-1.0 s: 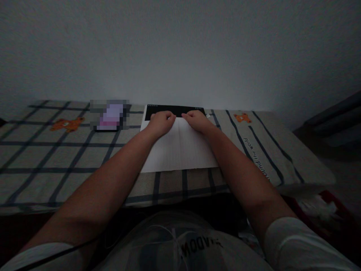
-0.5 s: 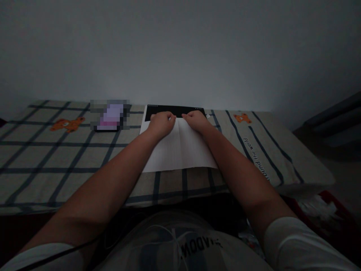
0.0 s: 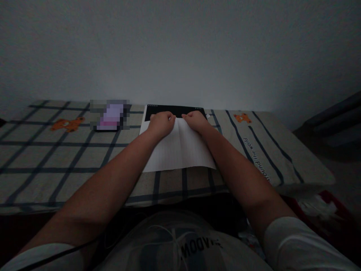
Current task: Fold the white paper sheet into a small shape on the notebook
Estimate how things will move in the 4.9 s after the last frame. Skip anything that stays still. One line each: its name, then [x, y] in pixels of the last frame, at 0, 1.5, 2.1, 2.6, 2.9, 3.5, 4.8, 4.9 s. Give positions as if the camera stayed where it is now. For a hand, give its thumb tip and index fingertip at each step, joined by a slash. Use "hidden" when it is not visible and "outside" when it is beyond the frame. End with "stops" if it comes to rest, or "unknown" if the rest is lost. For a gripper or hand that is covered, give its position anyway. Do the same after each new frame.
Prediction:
white paper sheet: [179, 145] [179, 141] [177, 133] [176, 133] [176, 133] [176, 133] [176, 130] [176, 130]
left hand: [174, 116]/[174, 121] [171, 114]/[172, 114] stops
right hand: [182, 116]/[187, 123] [190, 118]/[185, 118] [180, 123]/[178, 115] [176, 125]/[177, 116] [176, 125]/[177, 116] stops

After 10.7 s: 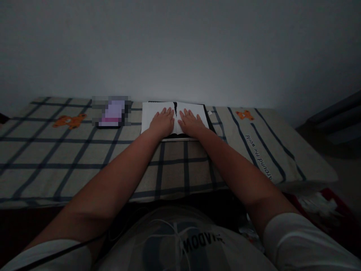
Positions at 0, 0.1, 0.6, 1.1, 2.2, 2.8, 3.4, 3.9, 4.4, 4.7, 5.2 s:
white paper sheet: [183, 118] [183, 118] [184, 118] [185, 117] [188, 117] [188, 117] [191, 115] [192, 117] [185, 104] [173, 109] [180, 106]
left hand: [173, 119]/[174, 111] [173, 119]/[173, 111] [172, 119]/[172, 111] [174, 120]/[175, 112] [175, 120]/[176, 112] [175, 121]/[176, 112] [174, 120]/[174, 111] [175, 119]/[176, 116] [171, 102]/[173, 104] [169, 110]/[169, 106] [164, 98]/[167, 100]
right hand: [178, 121]/[180, 112] [179, 121]/[180, 112] [179, 121]/[180, 112] [179, 121]/[180, 111] [180, 122]/[181, 113] [181, 122]/[182, 113] [175, 136]/[178, 117] [184, 135]/[180, 130] [187, 111]/[183, 112] [175, 125]/[175, 127] [189, 108]/[190, 113]

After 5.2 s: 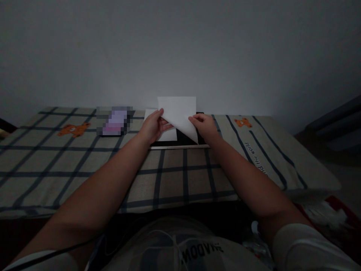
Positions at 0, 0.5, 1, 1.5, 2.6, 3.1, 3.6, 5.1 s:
white paper sheet: [180, 114] [177, 114] [176, 114] [176, 115] [183, 112] [186, 108] [188, 107] [186, 104]
left hand: [165, 108]/[168, 110] [173, 117]/[171, 113] [173, 116]/[168, 114] [173, 116]/[170, 114] [182, 123]/[182, 120] [184, 125]/[184, 125] [184, 128]/[186, 127] [185, 124]/[184, 125]
right hand: [188, 117]/[190, 121] [186, 118]/[191, 117] [185, 119]/[187, 121] [186, 118]/[188, 122] [190, 111]/[191, 118] [192, 109]/[193, 119] [197, 109]/[197, 117] [194, 108]/[196, 117]

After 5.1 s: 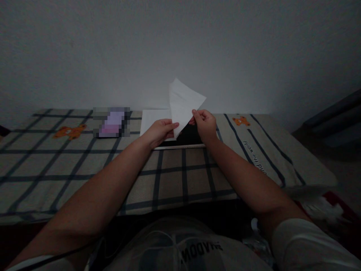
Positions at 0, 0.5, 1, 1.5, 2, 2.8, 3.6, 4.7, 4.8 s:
white paper sheet: [183, 104] [186, 106] [185, 109] [179, 112] [177, 111] [178, 115] [178, 114] [174, 117] [173, 117]
left hand: [183, 124]/[182, 125] [184, 131]/[184, 128] [184, 128]/[182, 127] [175, 116]/[175, 118] [172, 118]/[168, 121] [171, 118]/[169, 119] [165, 114]/[166, 114] [158, 110]/[158, 110] [158, 111]/[156, 110]
right hand: [192, 108]/[194, 117] [195, 106]/[196, 115] [193, 107]/[195, 116] [187, 111]/[190, 120] [185, 115]/[187, 120] [186, 117]/[187, 121] [185, 117]/[187, 121] [182, 120]/[184, 124] [182, 120]/[184, 124]

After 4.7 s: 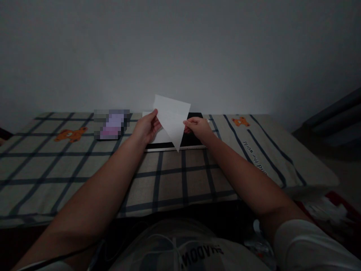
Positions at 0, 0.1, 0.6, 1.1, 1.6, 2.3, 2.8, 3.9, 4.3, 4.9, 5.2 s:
white paper sheet: [173, 119] [172, 119] [171, 119] [177, 110] [179, 105] [175, 103] [176, 100] [179, 93] [180, 90] [183, 93] [183, 90]
left hand: [158, 112]/[158, 112] [158, 113]/[156, 112] [152, 110]/[153, 108] [164, 110]/[163, 112] [173, 118]/[169, 119] [168, 118]/[165, 118] [172, 118]/[167, 121] [176, 121]/[173, 124] [178, 122]/[174, 127] [176, 125]/[177, 127] [177, 125]/[178, 128]
right hand: [182, 122]/[184, 125] [181, 122]/[183, 126] [181, 122]/[184, 126] [186, 117]/[188, 121] [188, 114]/[190, 119] [181, 120]/[184, 123] [181, 120]/[182, 123] [179, 121]/[182, 123] [180, 119]/[183, 121] stops

